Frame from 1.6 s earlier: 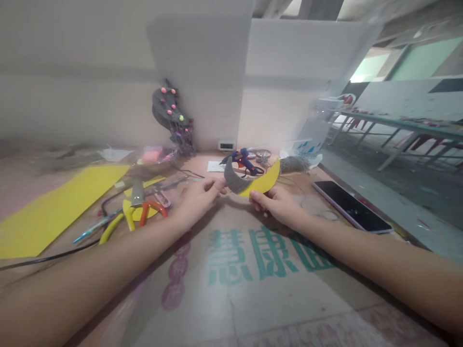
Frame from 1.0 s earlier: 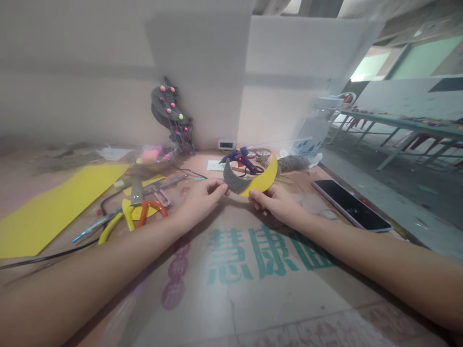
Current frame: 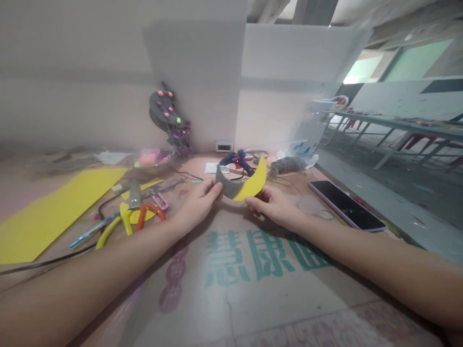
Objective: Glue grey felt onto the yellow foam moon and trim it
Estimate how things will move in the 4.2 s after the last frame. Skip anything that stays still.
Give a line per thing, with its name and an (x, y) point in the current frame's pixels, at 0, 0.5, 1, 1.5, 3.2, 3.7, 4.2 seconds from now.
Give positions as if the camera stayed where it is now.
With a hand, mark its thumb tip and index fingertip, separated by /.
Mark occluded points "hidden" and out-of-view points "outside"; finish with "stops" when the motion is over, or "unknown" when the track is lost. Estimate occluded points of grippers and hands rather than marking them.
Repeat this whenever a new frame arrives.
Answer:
yellow crescent moon partly covered in grey: (242, 192) (247, 190) (250, 182) (253, 189) hidden hidden hidden
left hand: (224, 185)/(221, 197) (228, 190)/(225, 203) (232, 191)/(232, 194) (234, 200)/(234, 200) unknown
right hand: (244, 198)/(248, 203) (247, 191)/(255, 201) (250, 187)/(256, 198) (248, 191)/(247, 192) (180, 190)/(184, 196) (151, 206)/(147, 197) (203, 167)/(184, 163)

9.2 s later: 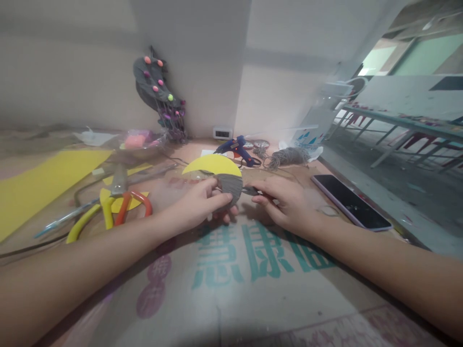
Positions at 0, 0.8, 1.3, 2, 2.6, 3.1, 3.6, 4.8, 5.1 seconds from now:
yellow crescent moon partly covered in grey: (229, 174) (230, 176) (233, 179) (234, 179) (232, 177) (235, 175) (245, 228) (233, 214) (234, 209)
small black thread snips: (252, 191) (253, 189) (253, 193) (257, 192) (255, 192) (254, 194) (264, 190) (270, 196) (282, 195)
left hand: (235, 196)/(233, 202) (233, 198)/(232, 202) (234, 202)/(239, 201) (233, 203)/(239, 202) (239, 199)/(235, 202) (239, 196)/(235, 203) (222, 200)/(241, 197) (234, 193)/(223, 211) (230, 185)/(219, 205)
right hand: (254, 198)/(247, 189) (255, 197)/(248, 188) (255, 202)/(248, 190) (257, 200)/(249, 189) (257, 199)/(249, 188) (255, 203)/(250, 192) (254, 194)/(256, 204) (254, 200)/(256, 205) (261, 195)/(258, 193)

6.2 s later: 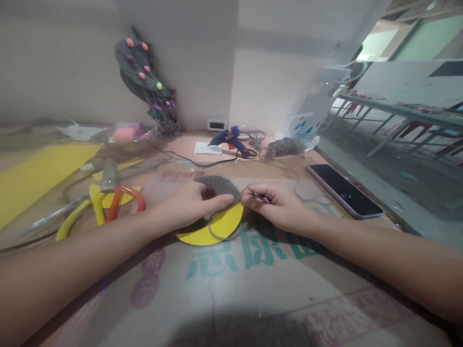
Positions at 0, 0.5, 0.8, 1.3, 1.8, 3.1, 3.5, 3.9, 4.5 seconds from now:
small black thread snips: (258, 197) (249, 189) (246, 192) (244, 195) (243, 196) (244, 196) (243, 195) (249, 191) (251, 193)
left hand: (233, 197)/(221, 208) (229, 192)/(220, 203) (228, 192)/(221, 203) (229, 193)/(220, 205) (229, 194)/(221, 205) (230, 194)/(220, 205) (229, 193)/(221, 203) (229, 193)/(222, 203) (236, 199)/(211, 212)
right hand: (241, 198)/(245, 210) (248, 195)/(238, 184) (248, 197)/(238, 186) (246, 198)/(238, 190) (246, 199)/(237, 192) (245, 202)/(236, 192) (246, 199)/(237, 192) (249, 197)/(238, 189) (236, 200)/(239, 201)

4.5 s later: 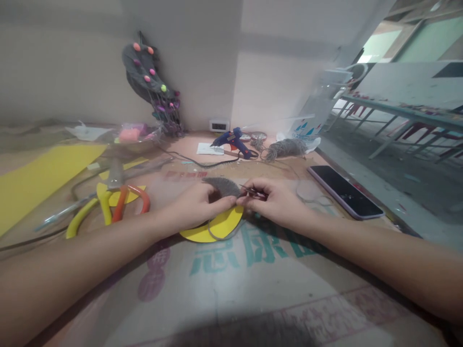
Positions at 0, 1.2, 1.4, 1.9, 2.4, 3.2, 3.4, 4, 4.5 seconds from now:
left hand: (238, 198)/(213, 211) (232, 192)/(230, 197) (232, 192)/(231, 197) (232, 193)/(229, 199) (231, 192)/(225, 200) (232, 194)/(229, 199) (233, 195)/(228, 202) (232, 192)/(226, 202) (233, 193)/(229, 200)
right hand: (238, 200)/(241, 201) (251, 195)/(243, 188) (251, 196)/(242, 189) (250, 196)/(243, 191) (252, 193)/(245, 188) (252, 197)/(244, 192) (251, 198)/(242, 193) (252, 195)/(244, 189) (251, 198)/(243, 193)

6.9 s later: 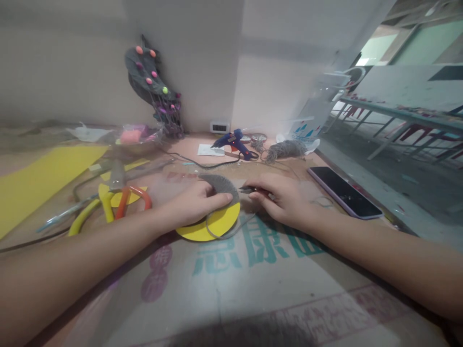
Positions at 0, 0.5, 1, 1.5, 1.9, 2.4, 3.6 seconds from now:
left hand: (234, 196)/(232, 200) (234, 199)/(230, 206) (235, 200)/(232, 206) (236, 200)/(234, 205) (236, 201)/(234, 205) (236, 201)/(233, 205) (239, 200)/(216, 213)
right hand: (252, 194)/(245, 188) (251, 197)/(244, 192) (251, 196)/(243, 192) (251, 197)/(243, 191) (250, 198)/(243, 192) (250, 197)/(242, 193) (240, 206)/(243, 209)

